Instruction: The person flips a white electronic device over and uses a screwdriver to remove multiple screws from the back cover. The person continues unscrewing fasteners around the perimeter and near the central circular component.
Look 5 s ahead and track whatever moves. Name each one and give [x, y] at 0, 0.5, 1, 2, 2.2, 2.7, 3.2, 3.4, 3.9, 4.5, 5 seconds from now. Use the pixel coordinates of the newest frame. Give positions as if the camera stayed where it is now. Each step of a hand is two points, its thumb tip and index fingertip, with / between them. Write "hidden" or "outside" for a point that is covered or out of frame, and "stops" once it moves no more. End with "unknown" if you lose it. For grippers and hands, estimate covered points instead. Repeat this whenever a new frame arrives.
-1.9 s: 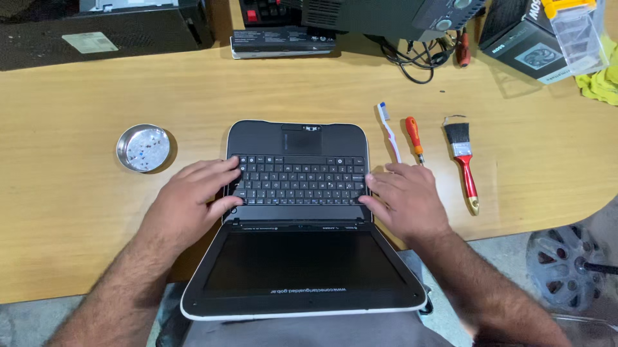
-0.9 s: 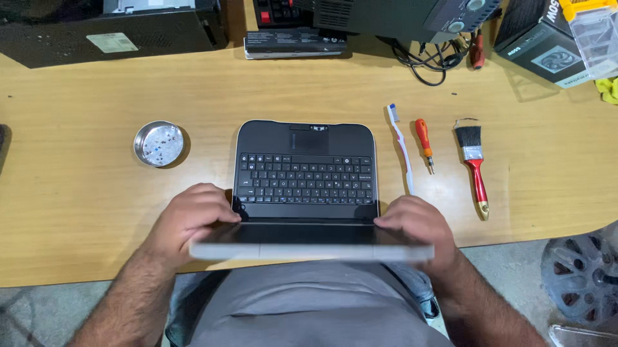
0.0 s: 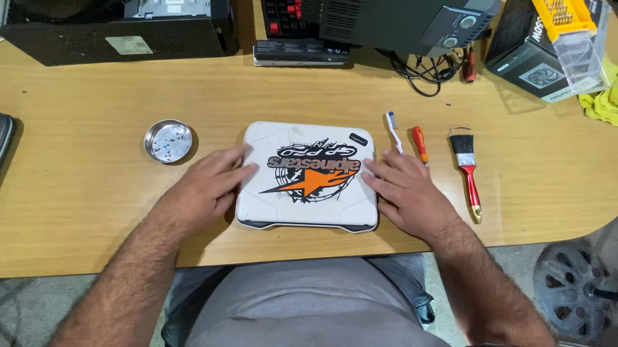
white netbook laptop: [308, 175] [316, 183] [301, 176] [300, 184] [300, 185] [301, 184] [301, 184] [301, 184] [303, 188] [301, 188] [296, 180]
round metal screw dish: [169, 141] [169, 141] [169, 141] [169, 141] [169, 141] [169, 141] [174, 140] [191, 132] [296, 154] [301, 176] [302, 174]
red and orange screwdriver: [420, 146] [420, 146] [420, 146] [420, 146] [420, 146] [413, 126] [372, 106] [366, 124] [363, 134] [350, 123] [358, 146]
left hand: [236, 188]/[258, 165] [224, 184]/[244, 162] [241, 153]/[235, 155] [241, 191]/[232, 163] [242, 192]/[235, 169] [222, 183]/[214, 160] [194, 160]/[152, 110] [207, 155]/[173, 101] [296, 184]/[305, 122] [301, 219]/[307, 140] [278, 182]/[288, 127]
right hand: [377, 204]/[361, 177] [403, 189]/[381, 160] [358, 163]/[366, 136] [450, 161]/[455, 144] [442, 168]/[444, 152] [414, 130]/[414, 106] [371, 115]/[366, 88] [364, 132]/[351, 113] [356, 147]/[351, 129] [345, 134]/[342, 121] [374, 154]/[381, 143]

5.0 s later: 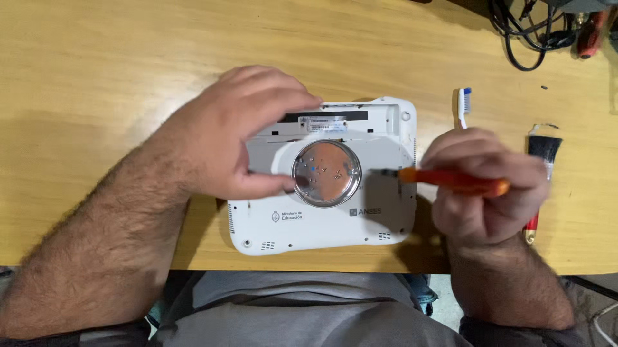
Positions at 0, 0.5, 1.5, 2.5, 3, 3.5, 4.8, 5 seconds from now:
white netbook laptop: [323, 177] [323, 177] [323, 177] [323, 177] [323, 177] [323, 177] [308, 170] [306, 170]
red and orange screwdriver: [446, 179] [369, 179] [401, 194] [420, 220] [421, 225] [420, 228] [453, 258] [440, 251]
tiny screw: hidden hidden hidden [338, 191] [339, 198] [344, 202] [419, 243] [414, 239]
left hand: [293, 186]/[321, 103] [307, 219]/[331, 150] [337, 187]/[334, 184] [332, 185]/[340, 180] [337, 199]/[343, 187] [341, 203]/[336, 198] [273, 92]/[277, 78] [270, 86]/[275, 78]
right hand: [462, 190]/[479, 175] [375, 195]/[379, 172] [426, 212]/[429, 185] [448, 246]/[457, 225] [450, 253]/[461, 234] [444, 257]/[449, 230] [444, 272]/[477, 262] [431, 260]/[462, 253]

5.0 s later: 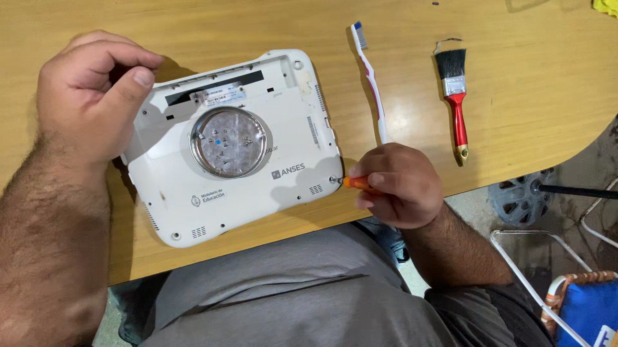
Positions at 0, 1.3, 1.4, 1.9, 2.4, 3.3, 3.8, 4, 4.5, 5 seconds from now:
white netbook laptop: [230, 148] [231, 151] [229, 151] [229, 151] [228, 150] [227, 151] [226, 152] [225, 153] [223, 155] [221, 158]
red and orange screwdriver: [359, 183] [347, 182] [348, 184] [346, 183] [347, 179] [349, 172] [350, 182] [346, 175] [361, 174] [353, 174]
tiny screw: [332, 179] [333, 180] [333, 180] [333, 179] [332, 178] [333, 176] [333, 175] [334, 174] [333, 170] [335, 167]
left hand: [149, 70]/[154, 61] [161, 75]/[169, 67] [159, 78]/[168, 66] [159, 79]/[167, 67] [155, 80]/[165, 70] [152, 83]/[163, 69] [179, 94]/[166, 74] [177, 92]/[165, 74] [171, 96]/[164, 76] [164, 101]/[159, 80]
right hand: [359, 195]/[371, 176] [369, 189]/[359, 187] [364, 188]/[353, 194] [355, 193]/[344, 196] [348, 192]/[352, 178] [360, 176]/[350, 177] [360, 188]/[349, 190] [348, 194]/[351, 177] [375, 189]/[379, 173] [362, 190]/[362, 177]

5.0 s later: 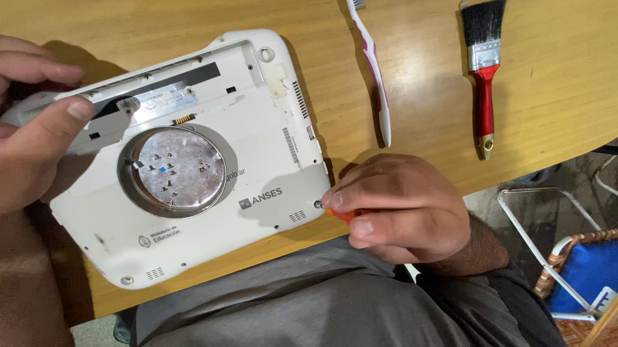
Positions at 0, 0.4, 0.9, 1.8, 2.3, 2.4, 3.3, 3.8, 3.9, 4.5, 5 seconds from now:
red and orange screwdriver: [343, 213] [338, 214] [338, 232] [340, 239] [342, 226] [332, 227] [334, 221] [328, 242] [322, 242] [338, 221] [337, 239]
tiny screw: [318, 203] [315, 205] hidden hidden [306, 217] [302, 219] [303, 219] [296, 230] [292, 234] [299, 223] [300, 230]
left hand: [87, 103]/[74, 73] [87, 104]/[74, 71] [100, 103]/[75, 71] [104, 83]/[90, 78] [102, 84]/[95, 79] [101, 83]/[96, 76] [99, 78]/[93, 76] [102, 79]/[95, 77] [98, 81]/[95, 77] [99, 79]/[94, 78] [100, 78]/[91, 72]
right hand: [357, 232]/[355, 225] [347, 234]/[349, 224] [344, 247]/[332, 250] [317, 253]/[329, 253] [335, 266]/[361, 242] [347, 265]/[348, 237] [332, 270]/[357, 235] [317, 270]/[356, 262] [336, 288]/[345, 250] [348, 236]/[356, 231] [330, 242]/[362, 260]

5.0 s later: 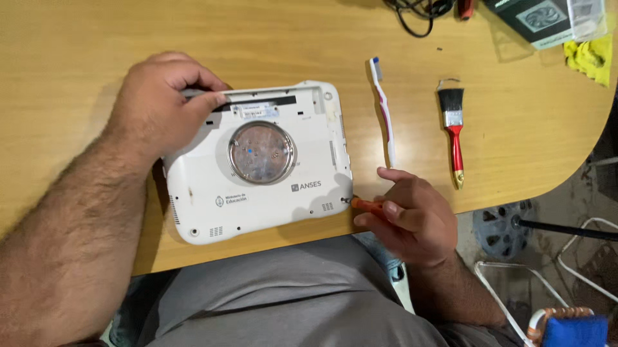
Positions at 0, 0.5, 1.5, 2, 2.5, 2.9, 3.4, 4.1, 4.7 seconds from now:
right hand: [360, 216]/[388, 212] [359, 207]/[372, 204] [378, 205]/[389, 204] [359, 215]/[382, 212] [359, 216]/[383, 206] [361, 221]/[385, 207] [371, 213]/[386, 206] [358, 210]/[369, 208] [358, 209]/[365, 206]

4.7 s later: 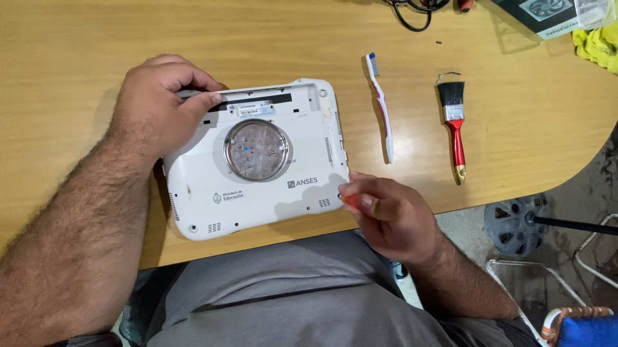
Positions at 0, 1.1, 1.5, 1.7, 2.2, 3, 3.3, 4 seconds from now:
white netbook laptop: [255, 159] [255, 158] [268, 144] [274, 136] stops
red and orange screwdriver: [353, 201] [350, 203] [378, 170] [385, 108] [297, 107] [288, 115] [299, 108] [306, 113]
left hand: [217, 94]/[215, 90] [216, 94]/[213, 91] [223, 86]/[222, 80] [227, 76]/[226, 73] [238, 124]/[246, 103] [252, 146]/[247, 131] [260, 147]/[262, 123] [258, 135]/[262, 129]
right hand: [354, 206]/[359, 202] [346, 206]/[362, 203] [367, 171]/[365, 164] [374, 120]/[415, 63] [295, 118]/[306, 85] [288, 126]/[296, 96] [300, 116]/[320, 88] [307, 119]/[334, 92]

